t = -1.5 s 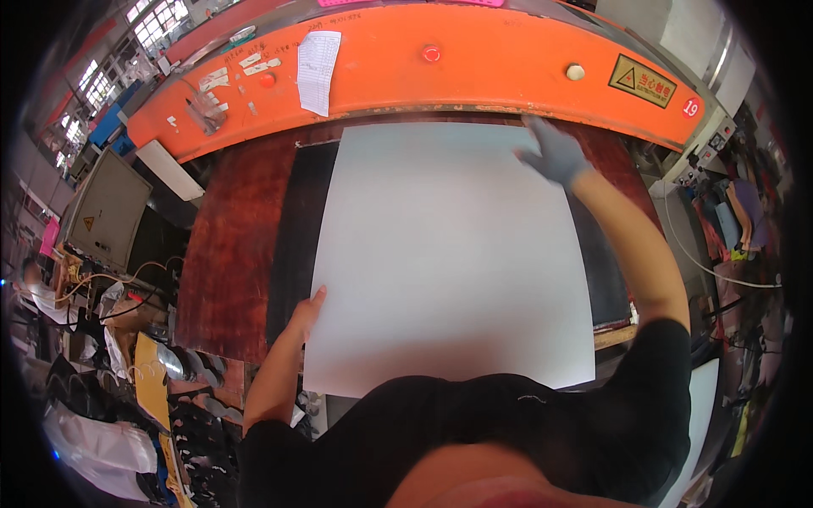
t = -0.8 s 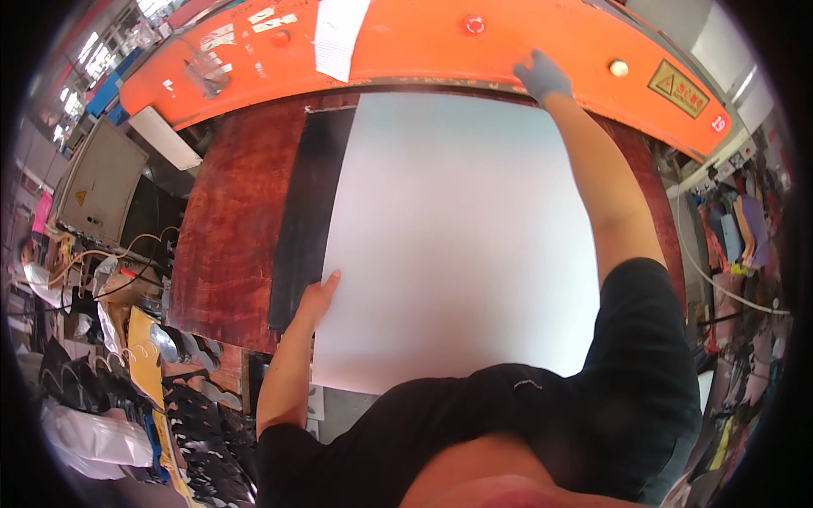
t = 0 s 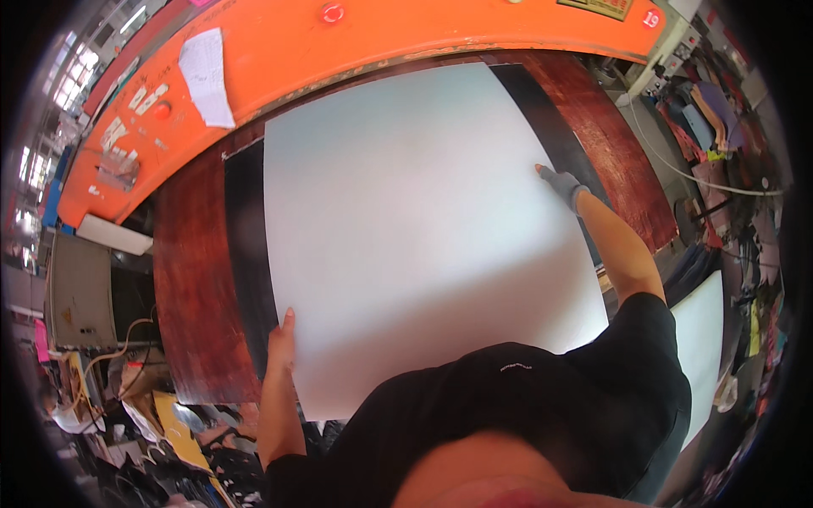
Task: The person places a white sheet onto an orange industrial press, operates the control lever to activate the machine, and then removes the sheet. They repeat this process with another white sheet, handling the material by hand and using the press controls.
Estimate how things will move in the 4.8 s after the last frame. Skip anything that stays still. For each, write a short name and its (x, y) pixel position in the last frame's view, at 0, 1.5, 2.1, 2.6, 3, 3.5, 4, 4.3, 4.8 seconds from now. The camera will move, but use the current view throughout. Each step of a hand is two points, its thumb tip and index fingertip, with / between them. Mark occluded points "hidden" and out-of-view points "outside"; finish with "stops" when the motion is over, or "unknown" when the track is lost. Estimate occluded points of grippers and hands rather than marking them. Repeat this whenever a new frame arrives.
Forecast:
large white sheet: (419, 229) outside outside (411, 502) (453, 451) (452, 429) (409, 404) (381, 389) (387, 395)
left hand: (291, 309)/(294, 320) outside outside outside (383, 507)/outside (389, 459)/(376, 466) (352, 422)/(341, 422) (327, 398)/(320, 400) (307, 383)/(301, 381)
right hand: (537, 170)/(552, 182) (344, 468)/(345, 438) (355, 494)/(361, 474) (457, 431)/(464, 415) (520, 387)/(528, 377) (530, 378)/(540, 373) (511, 370)/(523, 366) (494, 378)/(514, 374) (468, 367)/(484, 364)

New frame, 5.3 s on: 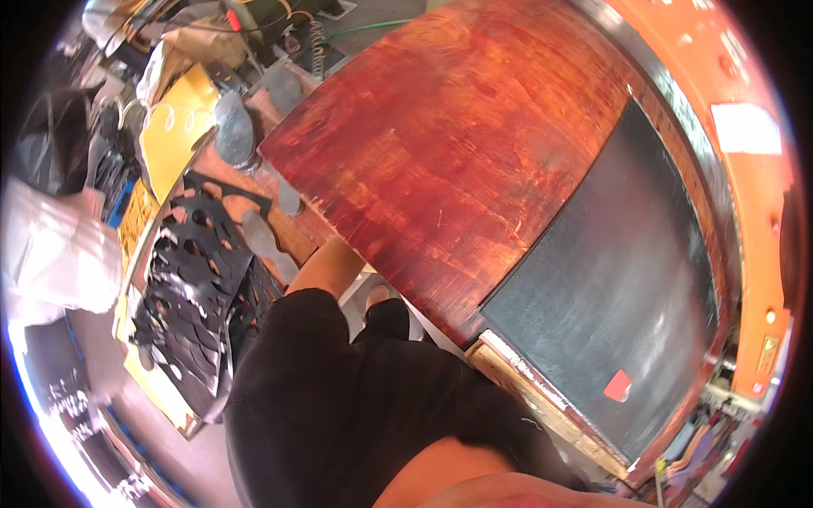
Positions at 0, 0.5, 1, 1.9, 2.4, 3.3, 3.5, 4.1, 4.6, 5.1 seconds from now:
large white sheet: (434, 333) (406, 292) (431, 269) (513, 229) (476, 174) (458, 120) (467, 137) (422, 86) (392, 73) (373, 119)
left hand: (391, 232)/(384, 223) (383, 238)/(365, 202) (442, 166)/(423, 149) (468, 202)/(459, 207) (474, 218)/(466, 226) (422, 155)/(417, 160) (433, 154)/(423, 154) (367, 108)/(361, 113) (338, 90)/(327, 81) (339, 127)/(337, 123)
right hand: (505, 375)/(512, 377) (491, 341)/(503, 333) (482, 334)/(490, 316) (503, 302)/(508, 286) (505, 283)/(511, 269) (489, 217)/(493, 201) (530, 264)/(532, 253) (476, 204)/(483, 199) (429, 190)/(439, 184) (445, 219)/(452, 221)

